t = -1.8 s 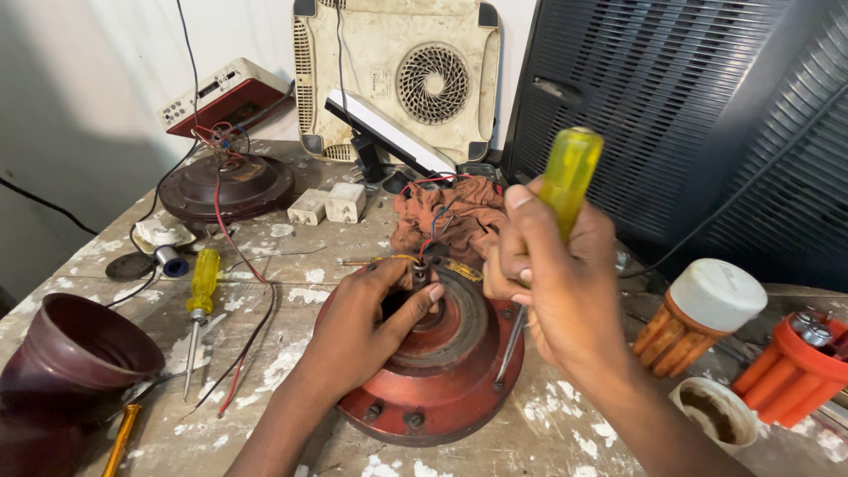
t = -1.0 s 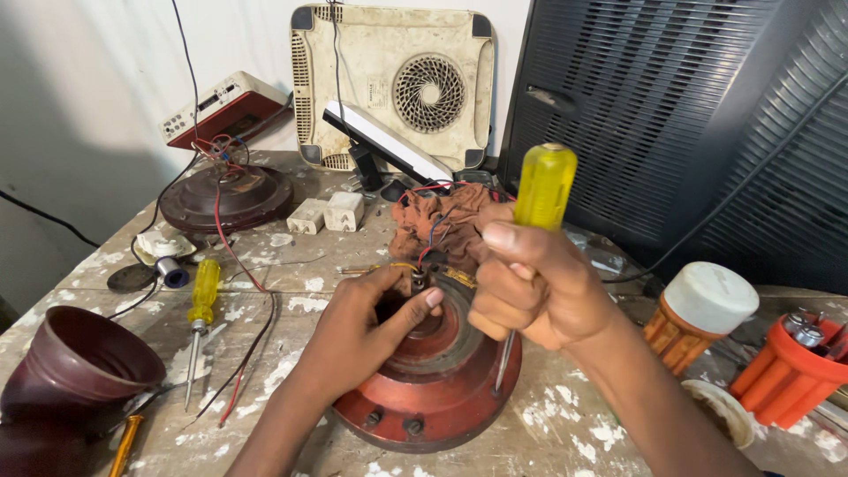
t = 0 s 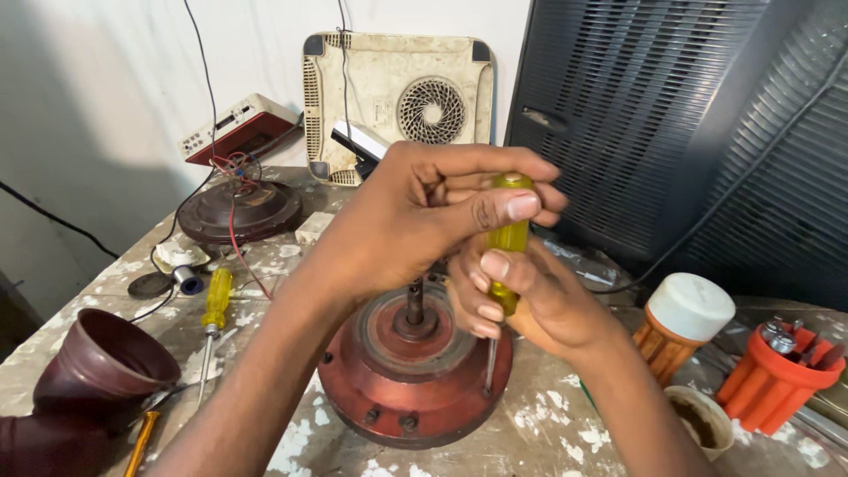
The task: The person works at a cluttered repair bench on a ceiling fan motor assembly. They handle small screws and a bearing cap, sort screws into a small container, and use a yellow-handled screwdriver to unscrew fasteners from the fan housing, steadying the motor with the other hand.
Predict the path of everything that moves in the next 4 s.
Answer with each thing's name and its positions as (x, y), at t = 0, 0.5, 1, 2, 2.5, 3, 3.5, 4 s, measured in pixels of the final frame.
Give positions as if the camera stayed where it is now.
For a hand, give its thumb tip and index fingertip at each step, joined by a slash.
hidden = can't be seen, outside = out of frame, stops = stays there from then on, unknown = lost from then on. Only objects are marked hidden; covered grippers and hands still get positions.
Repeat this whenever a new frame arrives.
large yellow-handled screwdriver: (504, 272) (513, 274) (507, 274) (500, 269) (518, 272) (527, 268) (523, 270) (524, 278)
small dark screw: (486, 391) (488, 393) (489, 393) (494, 392) (494, 392) (498, 389) (501, 388) (502, 399)
left hand: (528, 202)/(555, 168) (515, 209)/(546, 168) (518, 231)/(508, 190) (524, 220)/(486, 167) (503, 217)/(524, 162) (530, 225)/(525, 171) (523, 217)/(517, 152) (541, 235)/(557, 184)
right hand: (490, 257)/(485, 281) (516, 262)/(494, 225) (510, 275)/(516, 216) (510, 284)/(508, 213) (529, 267)/(513, 226) (517, 279)/(512, 218) (529, 273)/(510, 228) (516, 285)/(500, 235)

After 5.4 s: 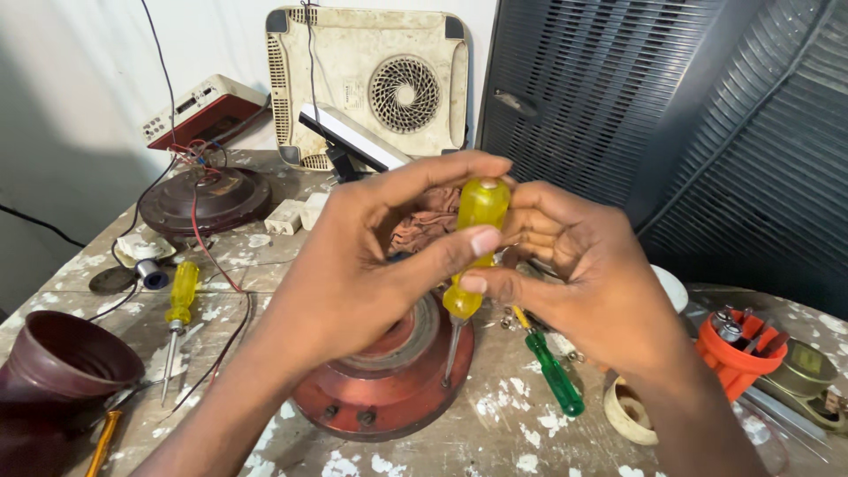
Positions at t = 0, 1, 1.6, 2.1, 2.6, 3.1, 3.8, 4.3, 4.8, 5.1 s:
large yellow-handled screwdriver: (470, 272) (477, 272) (471, 261) (487, 243) (491, 249) (489, 258) (505, 250) (526, 265) (529, 268) (532, 271)
small dark screw: (445, 384) (446, 381) (445, 380) (446, 381) hidden hidden hidden (465, 246) (469, 249) (475, 250)
left hand: (484, 247)/(495, 169) (476, 243)/(469, 148) (461, 214)/(464, 143) (425, 324)/(454, 300) (422, 401)/(447, 379) (437, 376)/(438, 374) (444, 335)/(460, 319) (441, 255)/(453, 233) (458, 270)/(465, 241) (456, 261)/(466, 252)
right hand: (473, 280)/(472, 215) (475, 287)/(454, 229) (472, 253)/(477, 169) (478, 237)/(480, 153) (480, 241)/(480, 172) (482, 252)/(479, 186) (502, 245)/(506, 172) (480, 265)/(483, 245) (484, 257)/(481, 243) (487, 258)/(482, 244)

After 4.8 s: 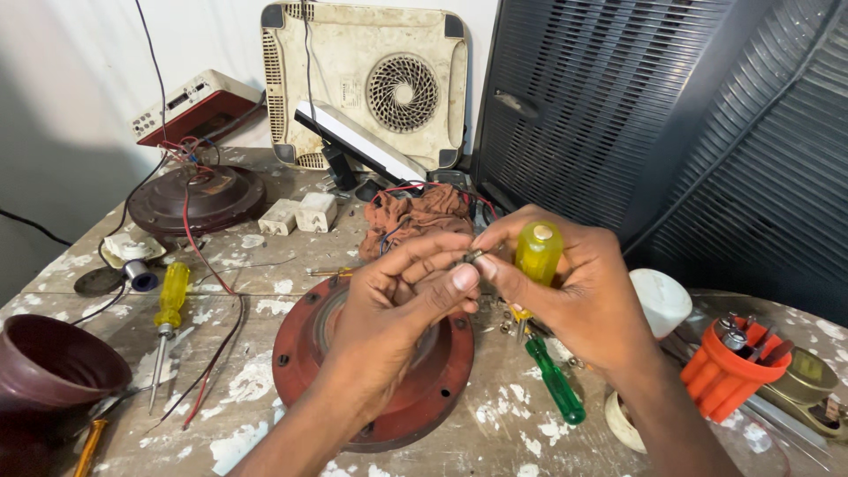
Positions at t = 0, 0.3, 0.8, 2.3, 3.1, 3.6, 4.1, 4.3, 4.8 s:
large yellow-handled screwdriver: (533, 276) (536, 279) (642, 309) (636, 359) (557, 288) (370, 269) (420, 267) (386, 274) (373, 277)
small stained cream cup: (623, 421) (623, 421) (623, 421) (569, 364) (334, 405) (205, 420) (192, 407) stops
small dark screw: (472, 256) (477, 257) (567, 309) (558, 369) (358, 411) hidden hidden hidden hidden
left hand: (459, 277)/(466, 246) (458, 268)/(468, 258) (562, 382)/(560, 359) (548, 406)/(530, 349) (334, 464)/(326, 360) (245, 462)/(218, 386) (300, 442)/(257, 379) (360, 430)/(334, 379) (356, 410)/(360, 388)
right hand: (487, 264)/(484, 249) (489, 265)/(485, 251) (565, 305)/(570, 297) (581, 377)/(574, 363) (560, 205)/(526, 233) (362, 230)/(357, 210) (453, 198)/(424, 237) (406, 211)/(391, 251) (370, 221)/(359, 217)

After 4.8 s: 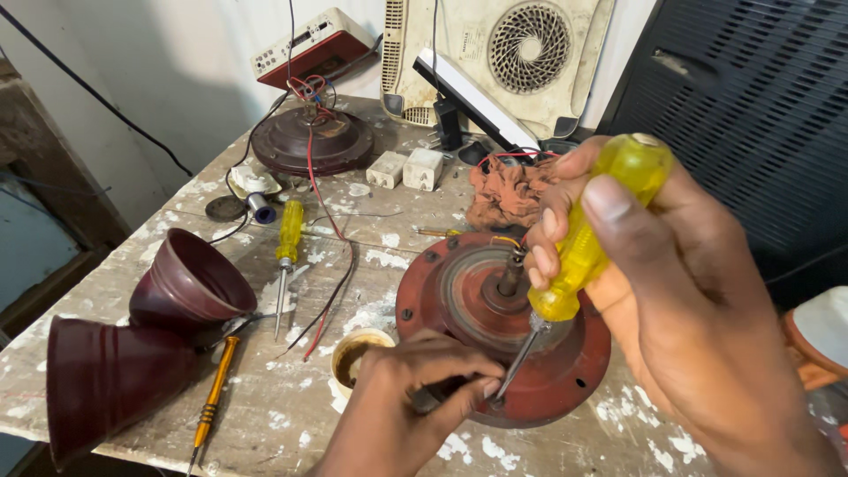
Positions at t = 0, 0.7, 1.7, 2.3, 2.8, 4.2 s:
left hand: (483, 391)/(489, 369) (496, 381)/(500, 360) (524, 334)/(552, 315) (536, 297)/(571, 312) (534, 327)/(546, 314) (567, 334)/(597, 301)
right hand: (600, 191)/(564, 184) (588, 198)/(591, 186) (579, 183)/(572, 181) (587, 175)/(588, 206) (577, 189)/(553, 209) (588, 245)/(580, 146)

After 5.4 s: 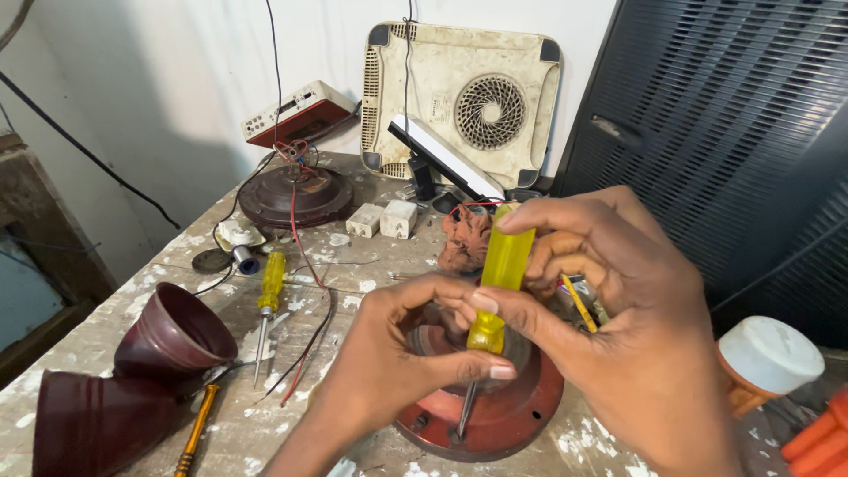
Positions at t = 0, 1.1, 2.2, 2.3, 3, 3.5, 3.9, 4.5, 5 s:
large yellow-handled screwdriver: (496, 302) (506, 315) (515, 325) (514, 327) (508, 324) (490, 323) (482, 324) (553, 299) (563, 306)
left hand: (500, 373)/(490, 316) (504, 382)/(499, 333) (520, 394)/(504, 310) (524, 400)/(508, 314) (518, 408)/(511, 334) (508, 392)/(489, 299) (497, 400)/(477, 328) (432, 464)/(454, 434) (441, 459)/(453, 430)
right hand: (495, 300)/(513, 227) (493, 302)/(541, 211) (490, 320)/(547, 226) (497, 319)/(548, 227) (498, 319)/(525, 216) (478, 326)/(492, 203) (468, 328)/(482, 223) (545, 285)/(579, 177) (554, 303)/(584, 192)

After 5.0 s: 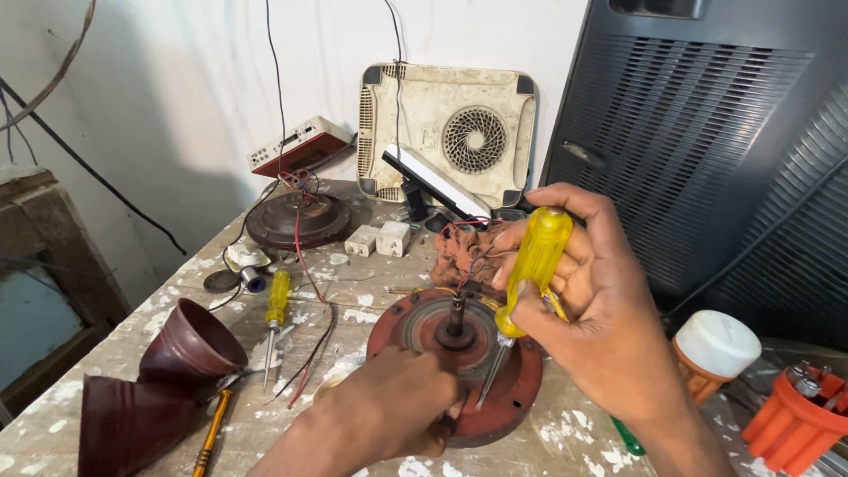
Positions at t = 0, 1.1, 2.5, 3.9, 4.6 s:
large yellow-handled screwdriver: (522, 294) (526, 306) (527, 306) (491, 304) (490, 309)
left hand: (434, 443)/(443, 416) (444, 443)/(450, 412) (423, 437)/(456, 425) (429, 434)/(414, 396) (430, 436)/(451, 418)
right hand: (516, 293)/(533, 204) (513, 316)/(539, 206) (516, 318)/(543, 206) (485, 303)/(499, 210) (497, 318)/(487, 221)

